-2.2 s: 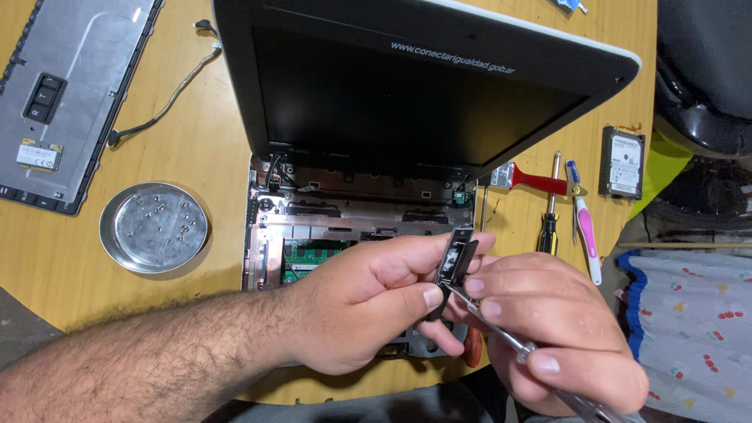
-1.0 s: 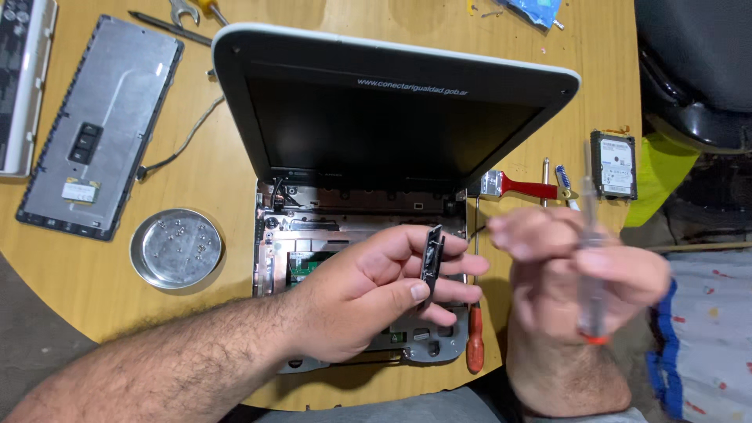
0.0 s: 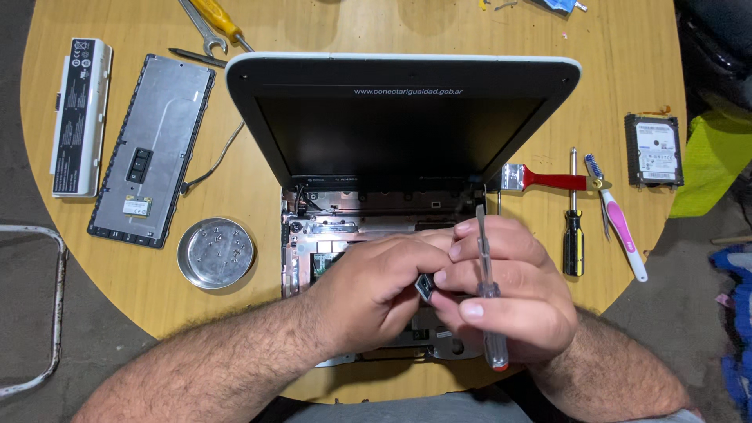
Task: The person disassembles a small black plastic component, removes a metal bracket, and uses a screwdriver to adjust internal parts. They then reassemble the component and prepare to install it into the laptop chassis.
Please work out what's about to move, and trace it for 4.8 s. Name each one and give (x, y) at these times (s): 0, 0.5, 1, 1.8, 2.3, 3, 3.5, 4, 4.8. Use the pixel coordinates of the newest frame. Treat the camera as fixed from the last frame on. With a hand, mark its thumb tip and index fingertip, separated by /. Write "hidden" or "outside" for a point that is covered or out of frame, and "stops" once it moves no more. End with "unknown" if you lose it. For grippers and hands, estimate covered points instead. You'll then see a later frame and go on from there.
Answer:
clear-handled screwdriver with red cap: (489, 294) (499, 287) (491, 258) (499, 251) (494, 246) (521, 215) (506, 224) (502, 229) (511, 233)
slim black module strip with white patch: (423, 286) (419, 272) (434, 282) (437, 289) (436, 291) (427, 267) (408, 255) (413, 257) (406, 252)
black plastic cover piece: (430, 284) (428, 273) (442, 279) (444, 281) (444, 283) (466, 271) (447, 270) (447, 278) (444, 269)
left hand: (417, 280)/(451, 268) (433, 286)/(452, 263) (440, 294)/(466, 282) (442, 300)/(470, 297) (443, 299)/(474, 299) (429, 278)/(463, 262) (439, 273)/(449, 260) (445, 276)/(435, 289) (437, 266)/(440, 273)
right hand: (435, 294)/(467, 307) (439, 300)/(486, 306) (445, 302)/(475, 271) (451, 302)/(481, 268) (445, 309)/(473, 264) (472, 304)/(521, 221) (453, 297)/(494, 232) (452, 304)/(495, 243) (446, 297)/(497, 246)

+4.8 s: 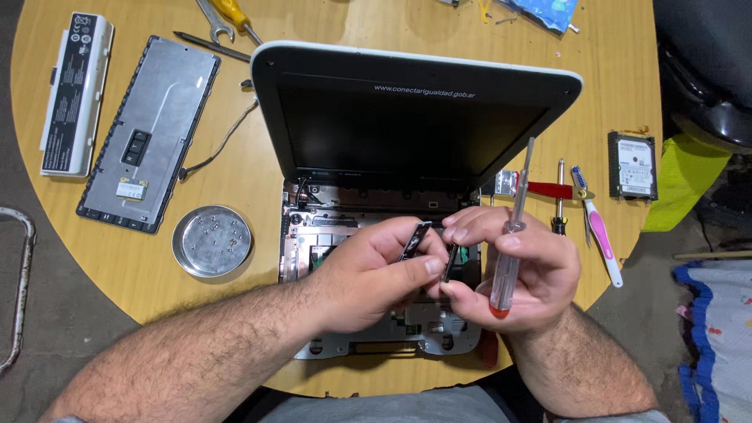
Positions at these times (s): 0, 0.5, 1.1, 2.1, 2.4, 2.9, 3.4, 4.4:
clear-handled screwdriver with red cap: (513, 231) (507, 226) (501, 215) (496, 238) (502, 235) (559, 225) (526, 253) (475, 257)
slim black module strip with white patch: (410, 247) (412, 245) (404, 245) (415, 243) (413, 256) (390, 220) (402, 235) (409, 257)
black plastic cover piece: (449, 263) (449, 256) (449, 265) (440, 263) (456, 260) (502, 251) (464, 255) (447, 293)
left hand: (440, 262)/(441, 268) (436, 263)/(435, 268) (438, 260)/(425, 274) (426, 244)/(444, 265) (413, 228)/(446, 257) (370, 195)/(423, 187) (418, 236)/(426, 240) (430, 284)/(417, 276)
right hand: (447, 291)/(502, 243) (438, 289)/(502, 235) (450, 309)/(501, 224) (455, 264)/(480, 247) (462, 273)/(487, 240) (493, 270)/(547, 235) (463, 272)/(507, 266) (452, 319)/(468, 272)

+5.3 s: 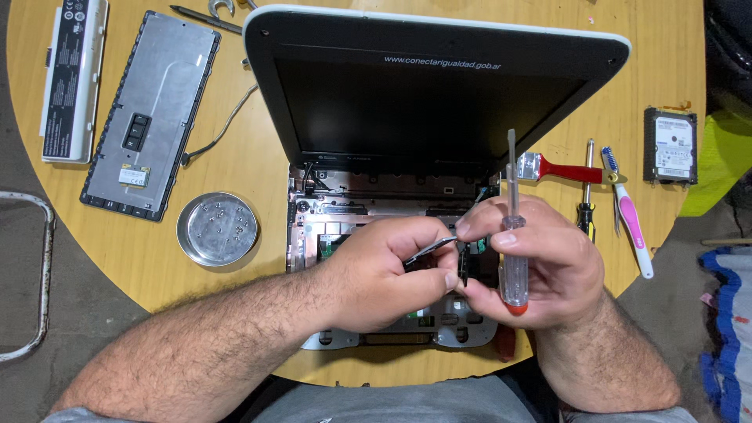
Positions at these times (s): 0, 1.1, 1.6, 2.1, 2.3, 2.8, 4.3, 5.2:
clear-handled screwdriver with red cap: (513, 226) (512, 209) (508, 209) (510, 210) (512, 206) (516, 202) (506, 220) (510, 233)
slim black module strip with white patch: (425, 251) (447, 244) (449, 245) (450, 248) (452, 249) (453, 251) (450, 255) (461, 268)
black plastic cover piece: (463, 263) (468, 247) (463, 239) (460, 240) (462, 241) (467, 240) (458, 246) (471, 259)
left hand: (451, 276)/(444, 279) (449, 261)/(494, 237) (449, 260)/(492, 244) (439, 264)/(491, 250) (446, 260)/(485, 268) (445, 265)/(487, 272) (439, 264)/(498, 258) (434, 289)/(482, 301)
right hand: (461, 285)/(497, 242) (458, 271)/(499, 225) (459, 260)/(489, 219) (462, 257)/(487, 221) (466, 266)/(494, 217) (469, 269)/(500, 212) (462, 261)/(478, 234) (465, 283)/(487, 248)

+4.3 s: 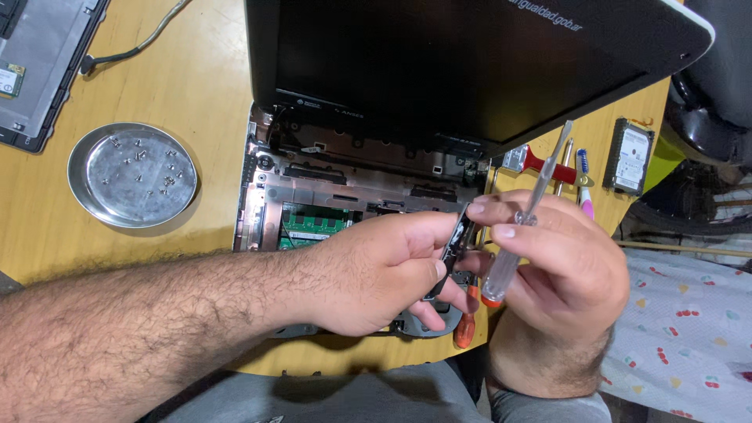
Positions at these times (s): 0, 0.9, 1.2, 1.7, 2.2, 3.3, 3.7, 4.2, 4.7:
clear-handled screwdriver with red cap: (526, 219) (527, 234) (551, 232) (557, 240) (554, 235) (532, 280) (565, 344) (543, 312) (558, 234)
slim black module strip with white patch: (451, 249) (460, 264) (465, 269) (464, 261) (462, 260) (450, 278) (498, 287) (466, 268) (462, 258)
black plastic cover piece: (464, 241) (473, 256) (478, 259) (472, 257) (472, 257) (458, 275) (475, 271) (497, 265) (519, 260)
left hand: (438, 258)/(499, 257) (427, 285)/(474, 301) (453, 281)/(495, 291) (466, 284)/(492, 276) (458, 282)/(486, 278) (441, 277)/(472, 267) (464, 275)/(485, 229) (462, 274)/(433, 297) (454, 272)/(434, 270)
right hand: (461, 257)/(496, 231) (462, 282)/(501, 248) (470, 287)/(528, 247) (484, 295)/(551, 254) (486, 273)/(545, 244) (470, 291)/(508, 297) (489, 329)/(534, 365) (464, 296)/(514, 330) (492, 279)/(556, 251)

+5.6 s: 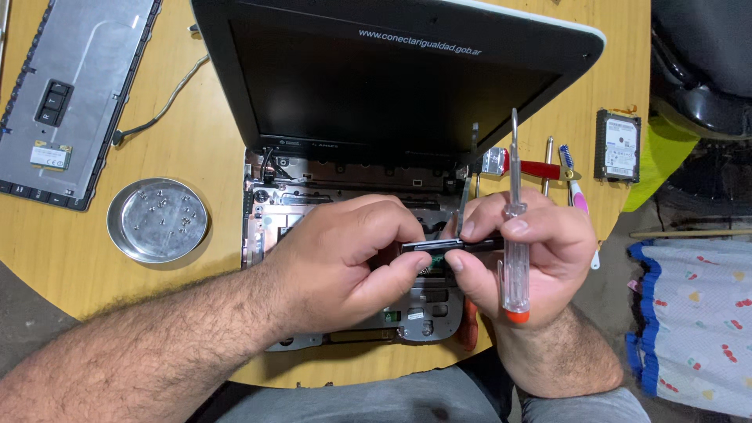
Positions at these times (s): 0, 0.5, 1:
clear-handled screwdriver with red cap: (516, 216) (535, 240) (543, 244)
slim black module strip with white patch: (432, 244) (441, 259) (443, 263)
black plastic cover piece: (484, 244) (496, 262) (500, 266)
left hand: (422, 260)/(414, 252) (433, 271)/(423, 257) (435, 277)/(429, 261)
right hand: (452, 260)/(511, 230) (457, 276)/(527, 262) (458, 282)/(539, 270)

